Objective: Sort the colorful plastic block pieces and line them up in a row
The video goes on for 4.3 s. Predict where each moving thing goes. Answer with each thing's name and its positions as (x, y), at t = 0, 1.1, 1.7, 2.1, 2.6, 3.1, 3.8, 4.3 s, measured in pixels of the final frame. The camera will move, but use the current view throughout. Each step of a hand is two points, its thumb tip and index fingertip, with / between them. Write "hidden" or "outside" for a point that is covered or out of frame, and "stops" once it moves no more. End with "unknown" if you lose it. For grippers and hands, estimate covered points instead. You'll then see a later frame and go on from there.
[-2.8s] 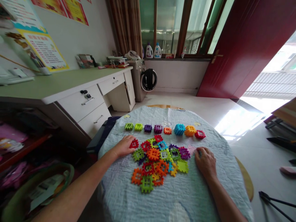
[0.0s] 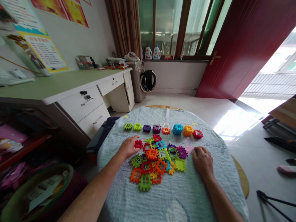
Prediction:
red lattice block piece: (138, 144) (165, 156) (199, 132) stops
left hand: (138, 149)/(140, 138) (161, 161)/(167, 142) (136, 148)/(137, 142) (136, 147)/(137, 144) stops

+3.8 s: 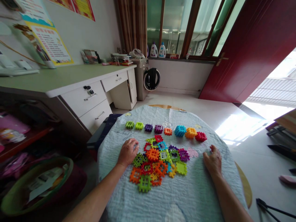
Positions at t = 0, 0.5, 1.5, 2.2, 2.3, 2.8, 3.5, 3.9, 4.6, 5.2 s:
lime green frame block piece: (151, 142) (151, 142) (151, 142) (147, 142) (146, 143) (143, 147) (142, 146) (143, 146) (140, 128) (141, 125)
left hand: (137, 146)/(138, 145) (137, 146)/(138, 146) (145, 143)/(146, 141) (142, 143)/(144, 139) (146, 145)/(147, 138) (164, 161)/(165, 152) (140, 152)/(146, 145) (140, 151)/(145, 146) (136, 135)/(140, 129) (137, 128)/(141, 124)
right hand: (205, 152)/(210, 145) (206, 152)/(208, 146) (203, 152)/(202, 149) stops

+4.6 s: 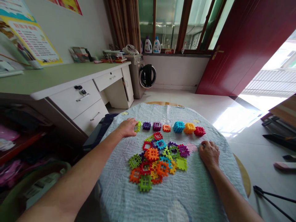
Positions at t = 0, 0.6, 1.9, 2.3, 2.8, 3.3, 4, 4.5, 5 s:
green lattice block piece: (135, 162) (135, 162) (135, 162) (135, 162) (134, 162) (139, 156) (139, 156) (138, 156) (138, 159)
red frame block piece: (146, 168) (146, 168) (146, 168) (146, 168) (146, 168) (146, 168) (144, 156) (135, 148) (134, 146)
left hand: (134, 134)/(138, 128) (134, 126)/(139, 122) (135, 128)/(140, 121) (140, 138)/(143, 130) (134, 168)/(139, 155) (136, 156)/(138, 148) (142, 160)/(145, 160) (134, 149)/(135, 144) (138, 162)/(140, 161)

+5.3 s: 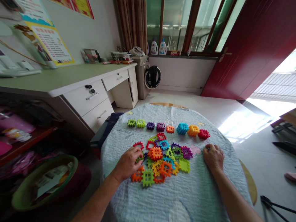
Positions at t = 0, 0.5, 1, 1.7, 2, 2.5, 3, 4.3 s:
green lattice block piece: (140, 158) (139, 154) (139, 150) (143, 154) (143, 154) (143, 157) (145, 156) (131, 124)
left hand: (140, 160)/(143, 159) (139, 158)/(146, 153) (138, 149)/(139, 144) (140, 151)/(143, 147) (146, 180)/(151, 166) (137, 165)/(148, 153) (138, 158)/(148, 153) (126, 129)/(131, 122)

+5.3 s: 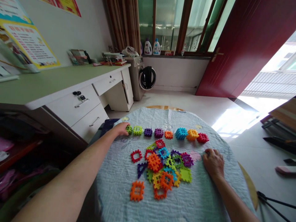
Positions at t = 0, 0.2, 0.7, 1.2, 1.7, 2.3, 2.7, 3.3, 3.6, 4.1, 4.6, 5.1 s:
orange slotted block piece: (154, 162) (154, 162) (154, 162) (154, 162) (154, 162) (154, 165) (157, 166) (154, 167) (153, 167) (153, 166) (161, 153) (168, 132)
left hand: (126, 134)/(130, 127) (126, 134)/(130, 128) (131, 134)/(132, 122) (140, 159)/(141, 154) (140, 159)/(141, 155) (138, 159)/(140, 154) stops
right hand: (206, 154)/(206, 151) (206, 154)/(206, 151) (206, 154)/(205, 151) (206, 154)/(205, 151) (201, 162)/(199, 157) (157, 168)/(149, 157) (161, 169)/(158, 155) (152, 172)/(155, 162) (150, 173)/(154, 164) (151, 172)/(155, 163) (160, 158)/(162, 150) (168, 138)/(168, 130)

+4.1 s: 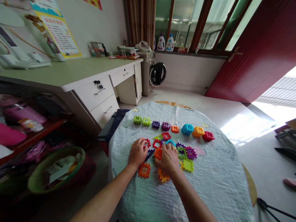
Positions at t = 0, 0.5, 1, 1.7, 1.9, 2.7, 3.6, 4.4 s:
orange slotted block piece: (159, 154) (167, 143) (174, 127) stops
right hand: (157, 158)/(161, 152) (166, 147)/(169, 141) (175, 132)/(175, 125) (175, 131)/(175, 127) (175, 131)/(175, 127) (189, 149)/(187, 146) (194, 169)/(190, 164) (174, 166)/(170, 157)

